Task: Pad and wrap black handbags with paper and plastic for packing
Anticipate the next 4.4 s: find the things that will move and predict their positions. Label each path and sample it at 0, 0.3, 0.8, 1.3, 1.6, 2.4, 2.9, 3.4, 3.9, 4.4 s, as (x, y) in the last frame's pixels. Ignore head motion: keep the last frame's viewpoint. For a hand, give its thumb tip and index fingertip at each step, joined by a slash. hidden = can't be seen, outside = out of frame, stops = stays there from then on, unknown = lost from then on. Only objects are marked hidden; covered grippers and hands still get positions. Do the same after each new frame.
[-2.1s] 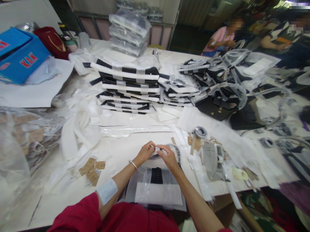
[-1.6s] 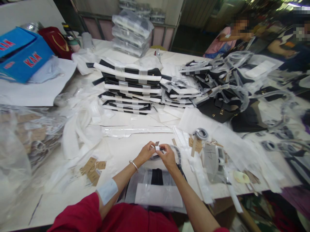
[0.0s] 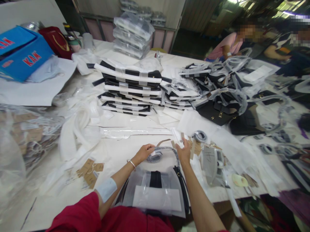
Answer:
coiled strap in plastic: (155, 157) (156, 156) (155, 156) (152, 158) (152, 159) (152, 158) (157, 162) stops
narrow brown paper strip: (163, 141) (160, 144) (156, 139) (154, 139) (151, 139) (151, 143) (156, 149) hidden hidden hidden
small white paper wrap: (153, 153) (153, 153) (153, 153) (152, 152) (152, 152) (152, 152) (159, 159) hidden hidden hidden
left hand: (155, 149)/(156, 149) (156, 150)/(157, 149) (155, 148)/(154, 150) (154, 148)/(152, 150) (154, 148)/(153, 150) (153, 145)/(151, 150) (156, 154)/(154, 157) (154, 157)/(156, 153) (153, 157)/(157, 154) (152, 158)/(156, 154)
right hand: (176, 143)/(179, 138) (161, 144)/(160, 146) (161, 146)/(159, 146) (156, 156)/(154, 156) (155, 154)/(154, 155) (155, 150)/(153, 152) (161, 150)/(159, 151) (162, 148)/(159, 146) (157, 162)/(155, 162) (155, 159)/(155, 163)

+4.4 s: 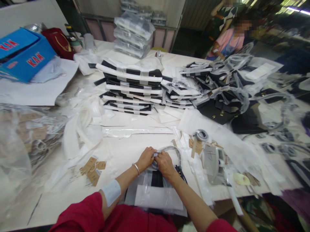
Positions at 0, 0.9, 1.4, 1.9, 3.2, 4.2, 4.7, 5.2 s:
left hand: (153, 157)/(157, 152) (153, 154)/(156, 153) (152, 155)/(155, 153) (152, 155)/(155, 154) (152, 157)/(154, 153) (158, 161)/(156, 158) (160, 164)/(158, 161) (161, 165)/(158, 162)
right hand: (156, 158)/(156, 161) (156, 158)/(155, 158) (157, 155)/(153, 156) (157, 157)/(154, 160) (157, 151)/(156, 153) (161, 159)/(161, 157) (162, 163)/(163, 159) (162, 162)/(162, 160)

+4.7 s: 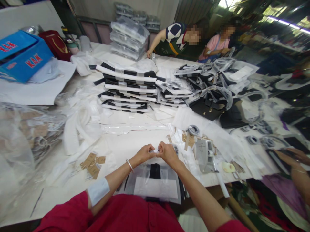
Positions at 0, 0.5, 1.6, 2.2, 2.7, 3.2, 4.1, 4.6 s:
left hand: (156, 155)/(154, 153) (157, 155)/(155, 154) (156, 153)/(154, 152) (157, 152)/(155, 151) (156, 153)/(154, 151) (156, 154)/(154, 154) (155, 156)/(154, 152) (151, 143)/(146, 136)
right hand: (158, 154)/(159, 151) (158, 154)/(158, 152) (219, 169)/(217, 169) (218, 171)/(217, 174) (204, 172)/(203, 175) (156, 154)/(160, 152) (158, 154)/(161, 151) (159, 149)/(159, 138)

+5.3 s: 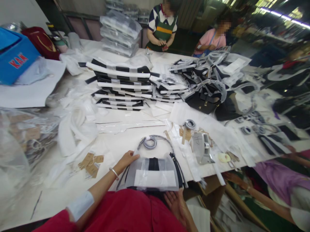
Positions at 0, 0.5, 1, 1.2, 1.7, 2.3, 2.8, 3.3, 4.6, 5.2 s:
black handbag wrapped in plastic and white paper: (154, 173) (161, 173) (166, 159) (172, 158) (175, 158) (157, 160) (155, 160) stops
coiled strap in plastic: (150, 142) (154, 142) (156, 135) (158, 130) (163, 128) (150, 136) (148, 136) stops
brown hang tag with string: (92, 169) (92, 169) (92, 169) (92, 169) (92, 169) (92, 169) (93, 170) (85, 174) (116, 153) (140, 168)
left hand: (140, 155)/(136, 156) (147, 156)/(145, 158) (140, 143)/(140, 142) (139, 145)/(139, 139) (138, 147)/(139, 139) (118, 154)/(120, 153) (94, 164)/(93, 164) (81, 158)/(82, 164) (119, 140)/(120, 139) (135, 160)/(134, 164)
right hand: (182, 188)/(173, 187) (169, 178)/(163, 179) (176, 165)/(175, 161) (183, 162)/(182, 157) (183, 162)/(178, 160) (163, 164)/(162, 164) unknown

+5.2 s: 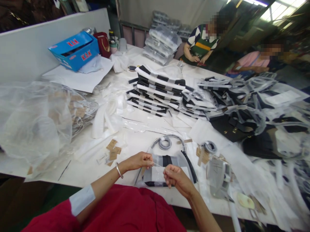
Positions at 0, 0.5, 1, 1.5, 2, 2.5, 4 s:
brown hang tag with string: (158, 174) (151, 170) (165, 162) (164, 160) (163, 162) (148, 150) (144, 150)
left hand: (156, 165)/(152, 167) (155, 159)/(155, 163) (152, 145)/(153, 148) (153, 151)/(155, 150) (152, 148)/(153, 148) (147, 145)/(145, 149) (147, 149)/(147, 144)
right hand: (165, 170)/(164, 174) (163, 156)/(162, 152) (154, 150)/(156, 150) (153, 152)/(155, 153) (153, 147)/(154, 149) (151, 151)/(152, 149) (148, 148)/(147, 151)

